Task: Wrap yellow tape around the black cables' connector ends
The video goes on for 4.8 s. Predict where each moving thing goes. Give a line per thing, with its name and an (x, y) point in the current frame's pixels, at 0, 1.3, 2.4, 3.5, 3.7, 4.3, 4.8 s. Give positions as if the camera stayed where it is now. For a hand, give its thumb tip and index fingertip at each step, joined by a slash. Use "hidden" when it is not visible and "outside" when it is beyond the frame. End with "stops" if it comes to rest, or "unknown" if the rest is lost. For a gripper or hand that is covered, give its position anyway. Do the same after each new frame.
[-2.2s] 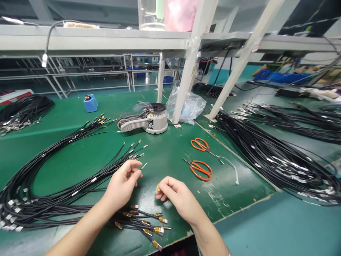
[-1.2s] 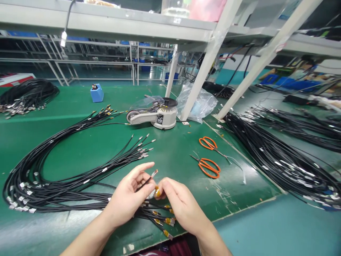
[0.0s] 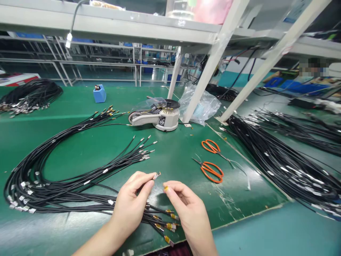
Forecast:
black cable with metal connector: (152, 178) (156, 186) (155, 188) (155, 187) (155, 187) (159, 184) (155, 184)
piece of yellow tape: (166, 189) (163, 192) (163, 194) (158, 188) stops
left hand: (154, 181)/(160, 177) (149, 195)/(166, 189) (149, 196)/(163, 193) (149, 197)/(162, 192) (149, 196)/(163, 189) (148, 194)/(160, 181) (150, 189)/(156, 183)
right hand: (166, 187)/(164, 188) (170, 202)/(159, 191) (161, 192)/(161, 200) (158, 189)/(157, 194) (158, 189)/(157, 195) (158, 189)/(153, 190) (160, 189)/(155, 187)

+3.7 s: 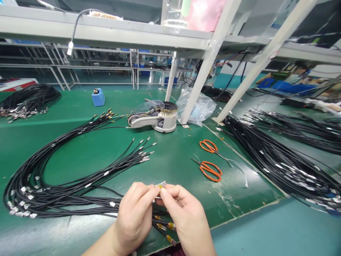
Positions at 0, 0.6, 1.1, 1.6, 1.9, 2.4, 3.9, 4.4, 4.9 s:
black cable with metal connector: (157, 186) (160, 184) (156, 184) (154, 185) (153, 184) (152, 186) (164, 213) hidden hidden
left hand: (151, 196)/(164, 187) (150, 194)/(161, 181) (152, 189)/(157, 183) (151, 186)/(155, 195) (151, 185)/(152, 197) (154, 183)/(150, 197) (160, 190)/(160, 198) (142, 168)/(144, 171) unknown
right hand: (159, 188)/(158, 194) (159, 188)/(155, 190) (161, 189)/(156, 187) (157, 185)/(155, 188) (155, 184)/(154, 187) (155, 186)/(155, 190) unknown

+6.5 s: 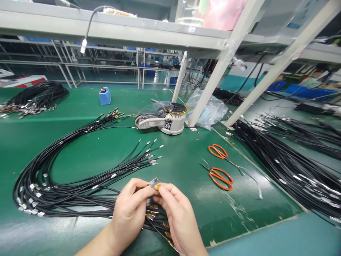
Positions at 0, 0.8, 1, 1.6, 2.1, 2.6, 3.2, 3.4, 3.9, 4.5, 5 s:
piece of yellow tape: (158, 187) (154, 189) (154, 188) (154, 185) (153, 185) (152, 182) (152, 182) (152, 183) (149, 181) stops
left hand: (144, 190)/(159, 191) (144, 190)/(154, 190) (144, 191)/(157, 190) (142, 191)/(156, 187) (145, 190)/(155, 182) (146, 186)/(151, 184) (145, 186)/(150, 183) (147, 185)/(150, 186) (150, 182)/(146, 191) stops
right hand: (160, 184)/(154, 189) (156, 187)/(154, 191) (153, 187)/(154, 193) (152, 186)/(153, 193) (152, 184)/(153, 190) (155, 187)/(154, 182) (152, 184)/(151, 187) (154, 185)/(152, 188) (151, 183)/(151, 188) stops

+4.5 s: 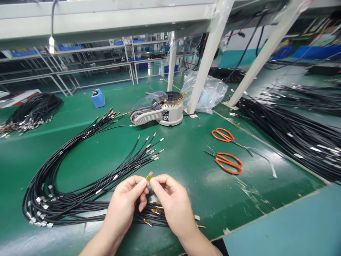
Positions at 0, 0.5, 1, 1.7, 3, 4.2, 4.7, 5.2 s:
piece of yellow tape: (149, 178) (148, 177) (155, 184) (153, 185) (154, 185) (150, 181) (148, 180) (147, 180)
left hand: (149, 179)/(147, 189) (149, 178)/(148, 189) (148, 188)/(155, 184) (144, 191)/(157, 188) (145, 191)/(156, 183) (149, 181)/(147, 191) (149, 180)/(146, 192) (147, 178)/(145, 191)
right hand: (151, 180)/(150, 186) (151, 180)/(150, 188) (158, 188)/(158, 195) (154, 187)/(154, 193) (153, 187)/(153, 193) (154, 184)/(152, 192) (151, 182)/(149, 189) (150, 182)/(149, 188)

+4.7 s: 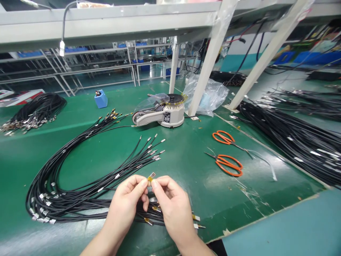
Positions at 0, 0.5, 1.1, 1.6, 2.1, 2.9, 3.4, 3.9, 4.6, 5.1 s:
black cable with metal connector: (149, 179) (148, 179) (150, 186) (150, 184) (149, 184) (170, 210) hidden hidden hidden hidden
black cable with metal connector: hidden hidden hidden hidden hidden hidden (136, 163) (138, 181) (173, 176) (168, 174)
left hand: (150, 178)/(147, 190) (149, 177)/(146, 189) (151, 183)/(150, 198) (155, 186)/(149, 195) (152, 185)/(150, 197) (168, 205)/(168, 214) (131, 165)/(133, 168) (133, 185)/(135, 186) (176, 174)/(179, 173) unknown
right hand: (153, 181)/(151, 188) (152, 180)/(151, 187) (153, 184)/(152, 194) (154, 179)/(154, 189) (151, 182)/(151, 193) (172, 204)/(175, 214) (183, 189)/(188, 200) (184, 150)/(177, 151) (184, 167)/(181, 165) (172, 103)/(170, 106)

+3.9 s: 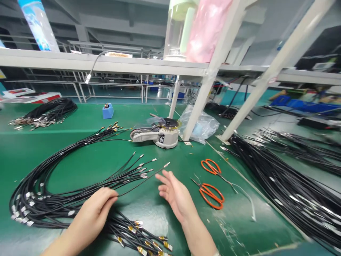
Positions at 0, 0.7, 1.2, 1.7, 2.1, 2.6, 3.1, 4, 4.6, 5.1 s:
black cable with metal connector: (121, 195) (154, 195) (150, 192) (145, 190) (147, 194) (146, 198) stops
piece of yellow tape: hidden hidden hidden (162, 127) (150, 201) (148, 201) (148, 198) stops
left hand: (115, 197)/(118, 199) (157, 194)/(160, 194) unknown
right hand: (168, 172)/(163, 172) (164, 187)/(163, 186) (167, 127)/(166, 129) (164, 125)/(163, 128) (152, 201)/(152, 207) (147, 199)/(149, 209) (147, 199)/(148, 207) (146, 198)/(146, 205) (147, 197)/(145, 204) (146, 197)/(145, 200)

